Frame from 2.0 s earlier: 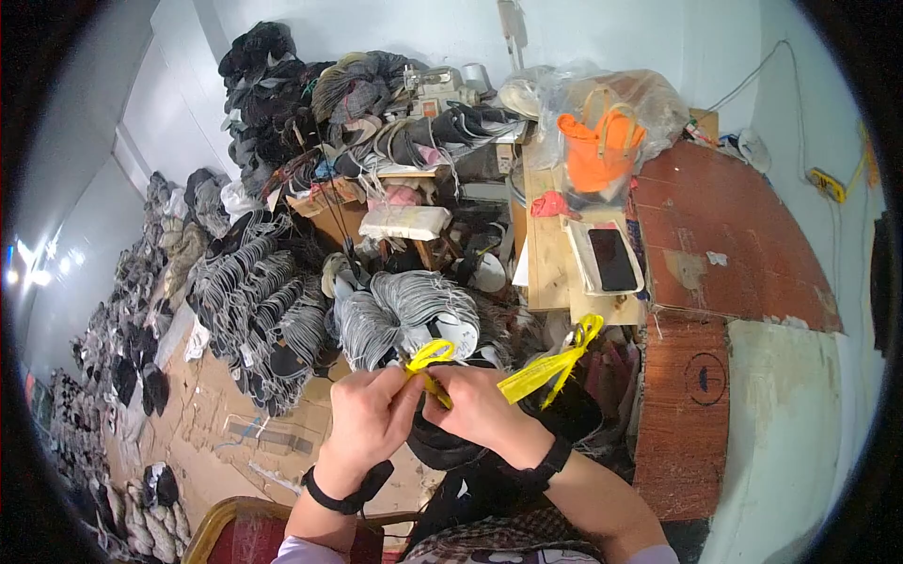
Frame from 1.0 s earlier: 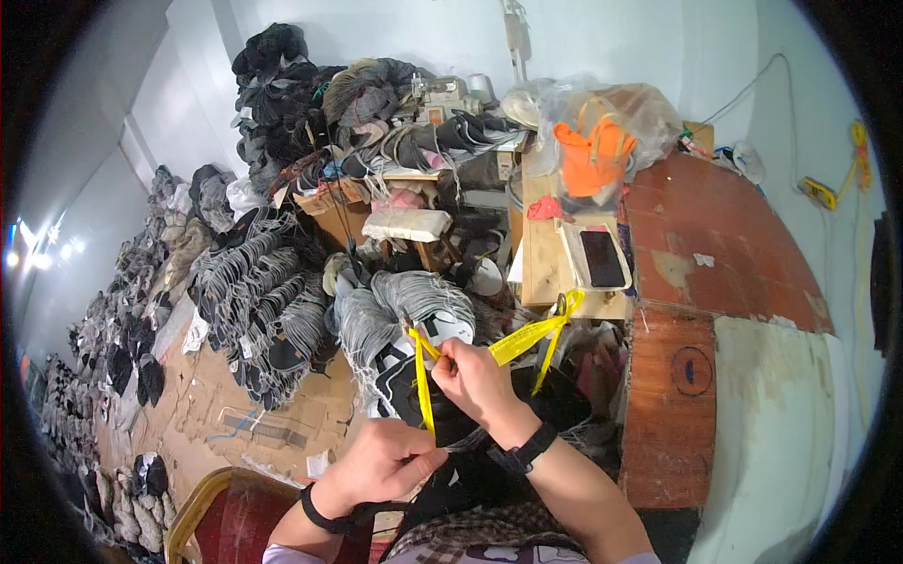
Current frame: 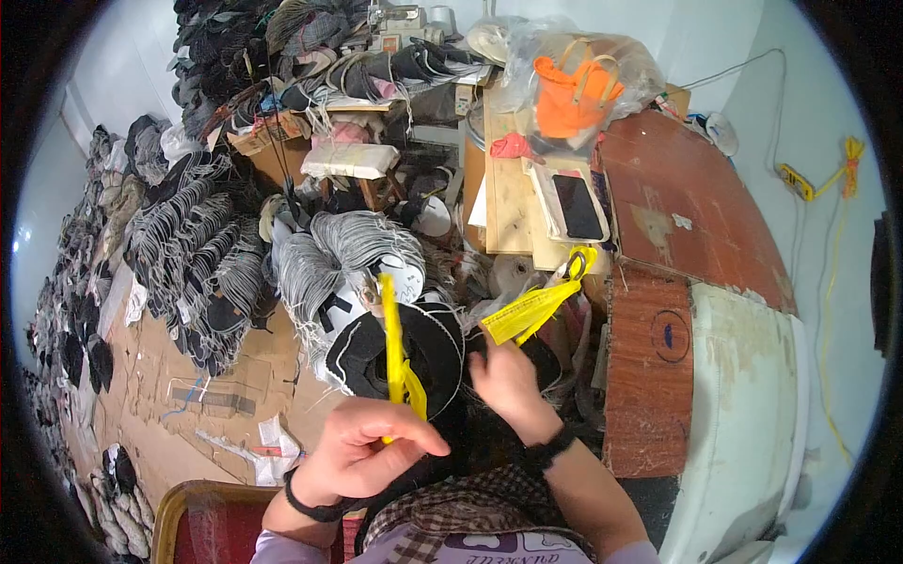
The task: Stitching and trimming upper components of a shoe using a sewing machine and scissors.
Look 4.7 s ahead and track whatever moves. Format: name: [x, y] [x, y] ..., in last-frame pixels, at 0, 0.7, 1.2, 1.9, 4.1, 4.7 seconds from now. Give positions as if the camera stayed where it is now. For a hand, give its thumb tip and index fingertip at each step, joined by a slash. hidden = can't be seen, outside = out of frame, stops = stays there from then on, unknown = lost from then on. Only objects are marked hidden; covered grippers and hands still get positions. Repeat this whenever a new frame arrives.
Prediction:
yellow plastic strap: [399, 369] [425, 338] [498, 332] [521, 341] [470, 334] [491, 307]
left hand: [416, 440]/[429, 445] [461, 390]/[472, 380] [540, 385]/[531, 387] [501, 367]/[518, 369] [426, 338]/[430, 343] [442, 234]/[444, 221]
right hand: [475, 354]/[479, 336] [527, 329]/[509, 344] [485, 427]/[495, 426] [522, 361]/[521, 361] [422, 370]/[443, 333] [427, 368]/[415, 368]

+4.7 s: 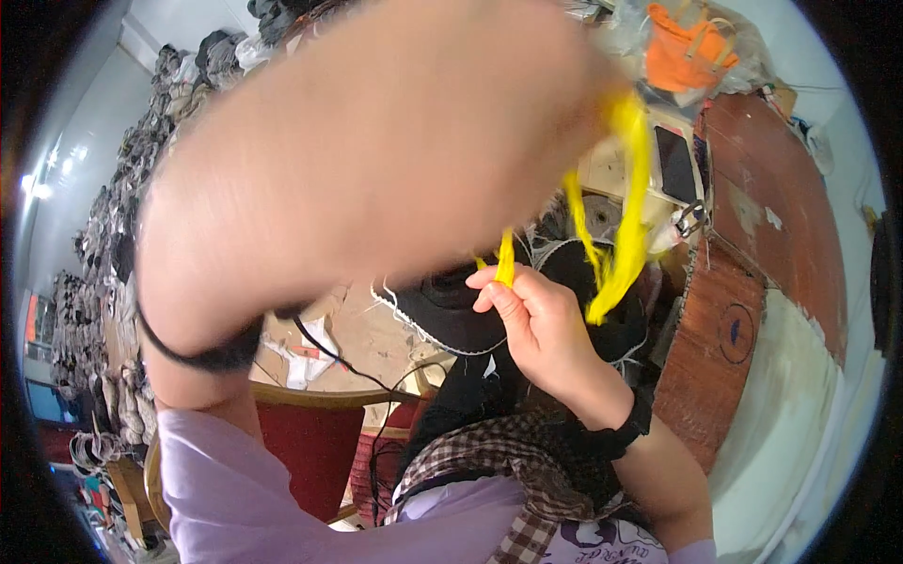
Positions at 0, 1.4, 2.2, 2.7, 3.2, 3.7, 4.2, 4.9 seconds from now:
yellow plastic strap: [586, 233] [522, 261] [501, 243] [509, 207] [498, 195] [532, 230] [511, 247] [518, 236]
left hand: [554, 120]/[555, 111] [487, 219]/[479, 217] [507, 251]/[503, 239] [546, 180]/[542, 200] [522, 151]/[513, 186] [525, 230]/[536, 200] [528, 232]/[541, 232] [515, 200]/[525, 189]
right hand: [493, 290]/[480, 288] [534, 344]/[533, 340] [523, 209]/[524, 206] [539, 169]/[546, 153] [517, 236]/[517, 241] [544, 219]/[531, 227] [538, 237]/[532, 223] [555, 222]/[547, 230]

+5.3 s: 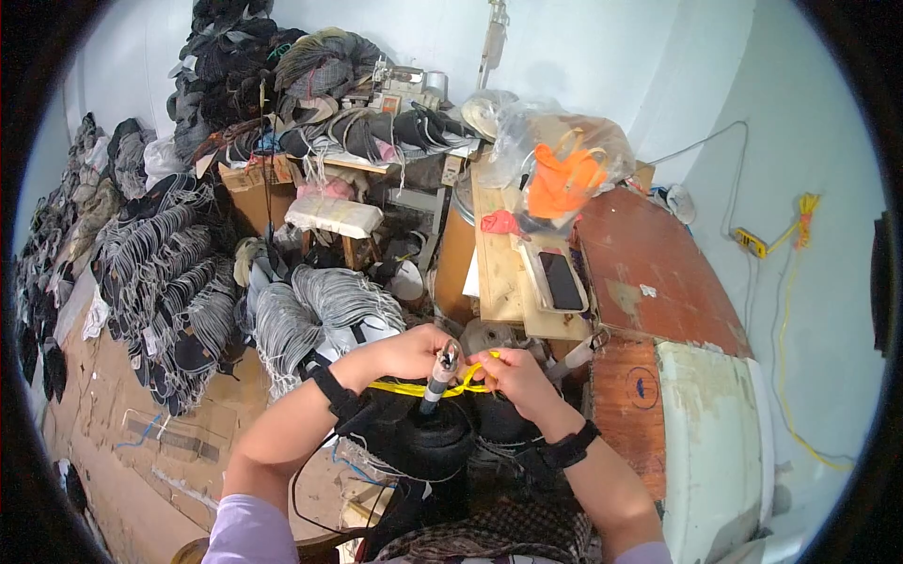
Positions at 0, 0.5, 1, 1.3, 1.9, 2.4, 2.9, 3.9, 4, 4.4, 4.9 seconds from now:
bundle of shoe uppers with white cord edging: [451, 427] [451, 427] [451, 427] [451, 427] [451, 427] [451, 427] [459, 436] [453, 120] [411, 110] [327, 300] [327, 300]
left hand: [468, 368]/[460, 369] [476, 378]/[472, 358] [477, 380]/[474, 368] [461, 389]/[459, 383] [424, 336]/[424, 327] [363, 358]/[357, 372] [360, 440]/[374, 452] [318, 326]/[348, 301] [294, 291]/[317, 266] [262, 375]/[284, 372] [598, 499]/[603, 485]
right hand: [476, 357]/[470, 370] [480, 366]/[476, 358] [476, 369]/[469, 362] [476, 366]/[469, 360] [480, 379]/[476, 370] [561, 431]/[570, 412] [546, 458]/[530, 454] [689, 275]/[674, 260] [652, 193]/[634, 176] [617, 312]/[606, 279] [724, 454]/[721, 447]

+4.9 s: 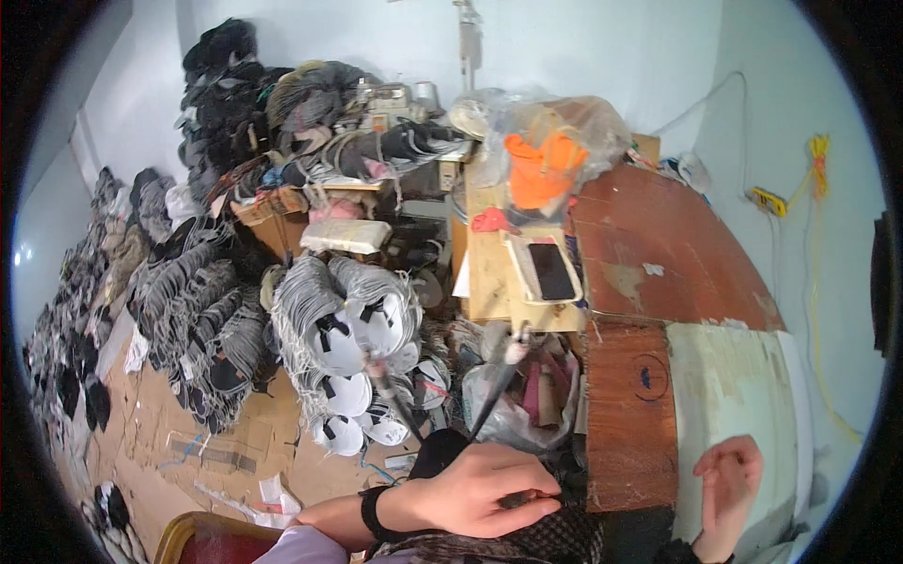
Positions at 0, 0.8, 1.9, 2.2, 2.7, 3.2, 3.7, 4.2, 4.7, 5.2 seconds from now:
left hand: [547, 506]/[552, 491] [734, 484]/[728, 484] unknown

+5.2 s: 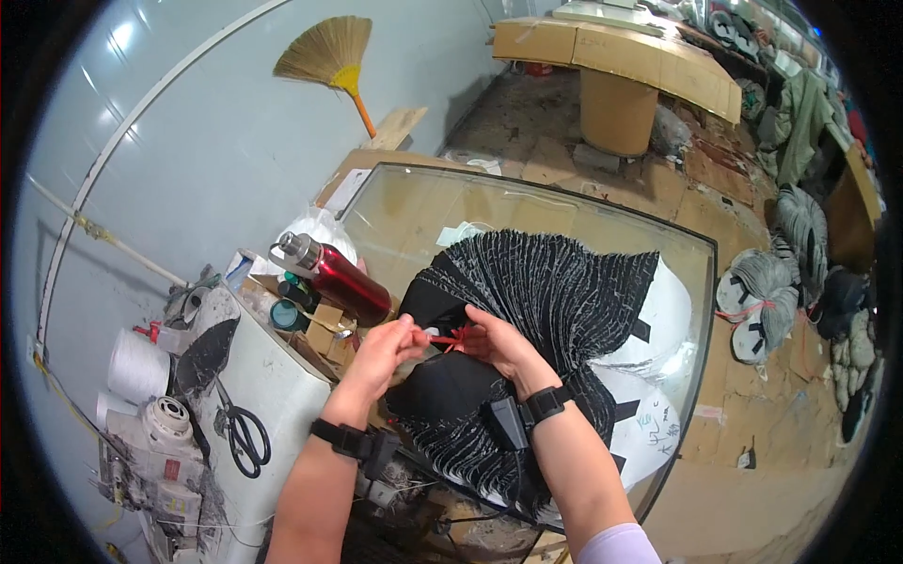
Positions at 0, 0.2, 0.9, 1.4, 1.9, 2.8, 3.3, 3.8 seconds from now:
bundle of black shoe uppers: [529, 352] [535, 352] [526, 348] [532, 348] [525, 362] [511, 351] [469, 379] [469, 379]
red plastic strap: [449, 340] [439, 324] [411, 374] [458, 321] [437, 284] [426, 477] outside hidden
left hand: [405, 315]/[412, 340] [401, 296]/[409, 320] [318, 382]/[328, 421] [465, 413]/[451, 370] [471, 394]/[458, 366] [276, 539]/[282, 541] unknown
right hand: [469, 307]/[458, 329] [470, 305]/[456, 331] [472, 296]/[453, 322] [511, 278]/[473, 279] [592, 375]/[604, 347] [560, 375]/[579, 350] outside [126, 536]/[131, 541]

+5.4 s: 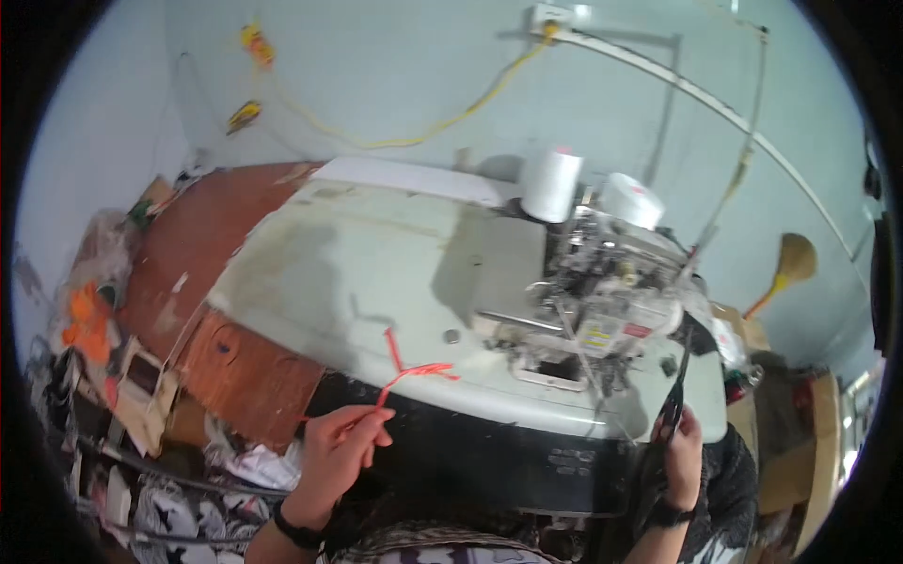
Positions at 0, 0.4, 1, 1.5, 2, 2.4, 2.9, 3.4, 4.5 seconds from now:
red plastic strap: [385, 395] [361, 413] [255, 425] [152, 452] [99, 515] hidden [120, 530] [126, 542] [125, 535]
black scissors: [674, 399] [432, 456] [377, 327] [338, 315] stops
knotted red strap scrap: hidden [415, 379] [296, 349] stops
left hand: [375, 418]/[388, 414] [351, 425]/[359, 420] [257, 423]/[268, 417] [174, 464]/[185, 457] [123, 536]/[105, 525] [131, 550]/[125, 544] [157, 557]/[161, 543] [145, 548]/[147, 548] [163, 545]/[165, 546]
right hand: [664, 422]/[664, 412] [432, 491]/[431, 443] [386, 347]/[401, 324] [163, 459]/[161, 454] [119, 510]/[111, 504] [124, 516]/[111, 512] [143, 547]/[136, 539] [162, 562]/[154, 553] [114, 520]/[114, 518]

